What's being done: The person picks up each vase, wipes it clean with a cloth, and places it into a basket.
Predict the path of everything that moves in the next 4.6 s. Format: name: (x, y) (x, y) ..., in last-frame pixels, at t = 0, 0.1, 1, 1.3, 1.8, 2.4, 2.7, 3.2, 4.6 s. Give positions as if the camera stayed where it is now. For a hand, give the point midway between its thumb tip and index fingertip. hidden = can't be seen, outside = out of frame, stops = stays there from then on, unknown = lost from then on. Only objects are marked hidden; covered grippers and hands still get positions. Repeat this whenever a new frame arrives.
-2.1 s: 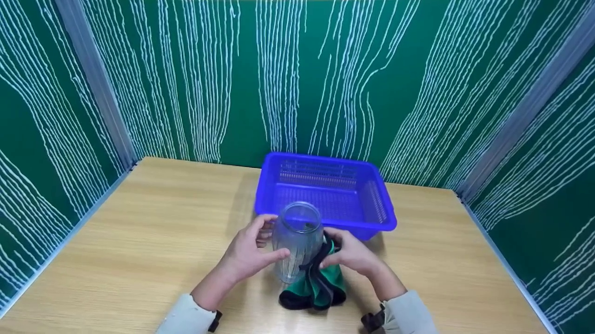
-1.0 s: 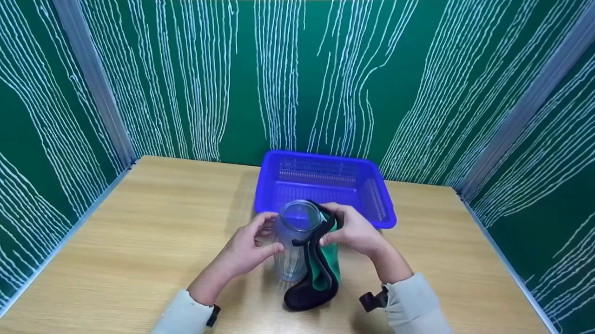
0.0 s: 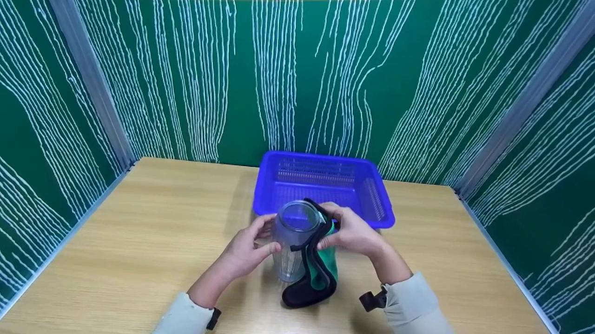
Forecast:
green and black cloth: (315, 262) (315, 263) (316, 278) (316, 282) (315, 285) (315, 284) (315, 280) (313, 271) (317, 261)
right hand: (321, 227) (321, 228) (322, 248) (321, 257) (319, 265) (321, 261) (322, 252) (328, 232) (323, 228)

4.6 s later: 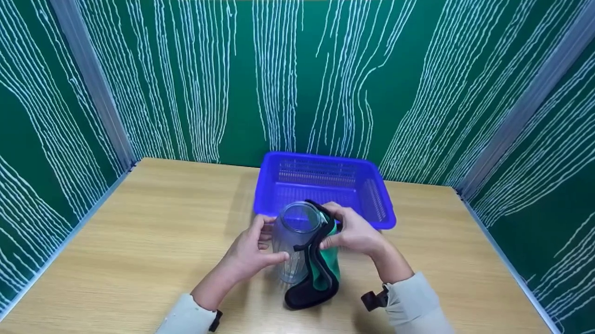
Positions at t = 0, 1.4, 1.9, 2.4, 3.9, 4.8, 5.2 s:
green and black cloth: (318, 263) (318, 278) (318, 284) (318, 286) (319, 261) (318, 263) (318, 269)
right hand: (324, 229) (325, 250) (325, 263) (324, 267) (328, 221) (326, 228) (328, 232)

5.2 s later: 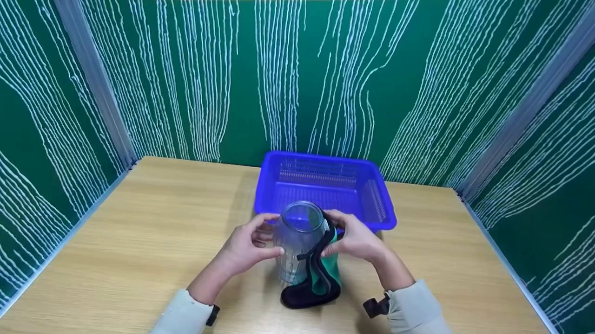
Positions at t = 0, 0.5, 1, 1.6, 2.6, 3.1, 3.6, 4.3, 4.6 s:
green and black cloth: (318, 269) (319, 277) (318, 283) (318, 283) (322, 263) (321, 264) (322, 279) (320, 286) (321, 287)
right hand: (328, 232) (325, 244) (324, 258) (323, 255) (328, 220) (328, 228) (327, 248) (322, 261) (323, 261)

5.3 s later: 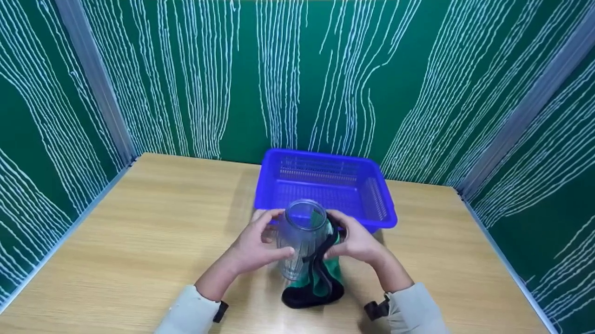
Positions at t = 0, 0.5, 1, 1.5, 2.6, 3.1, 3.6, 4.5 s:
green and black cloth: (320, 271) (320, 261) (321, 260) (322, 269) (321, 283) (321, 276) (319, 265) (322, 258)
right hand: (332, 232) (329, 219) (331, 224) (333, 233) (328, 261) (330, 242) (335, 225) (331, 222)

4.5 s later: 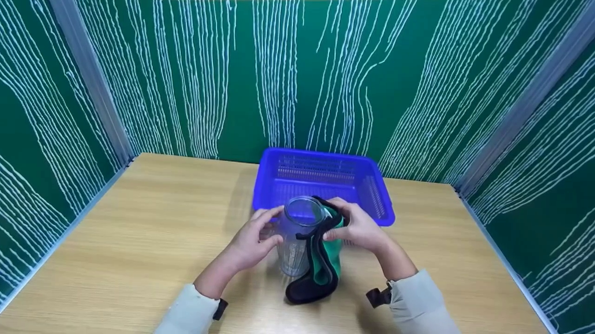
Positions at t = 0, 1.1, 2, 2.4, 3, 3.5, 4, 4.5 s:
green and black cloth: (320, 256) (321, 269) (320, 278) (320, 280) (326, 283) (335, 285) stops
left hand: (296, 220) (295, 220) (295, 221) (296, 221) (301, 228) (305, 228) (311, 231) (312, 229)
right hand: (329, 220) (329, 238) (324, 255) (324, 258) (335, 265) (362, 244) (362, 216) (357, 216)

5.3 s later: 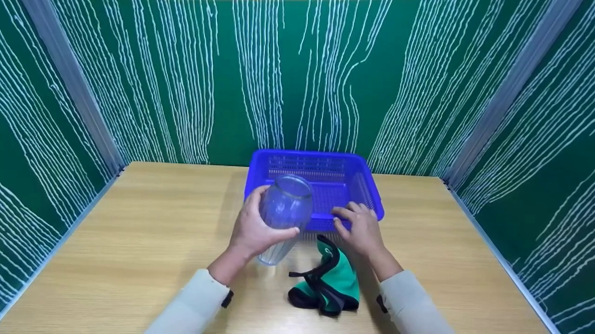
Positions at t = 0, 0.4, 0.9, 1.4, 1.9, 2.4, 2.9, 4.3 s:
clear glass vase: (283, 219) (284, 197) (295, 167) (304, 174) (305, 176) (307, 180) (311, 185) (311, 194)
left hand: (296, 204) (298, 181) (312, 155) (321, 164) (319, 169) (321, 177) (324, 182) (328, 188)

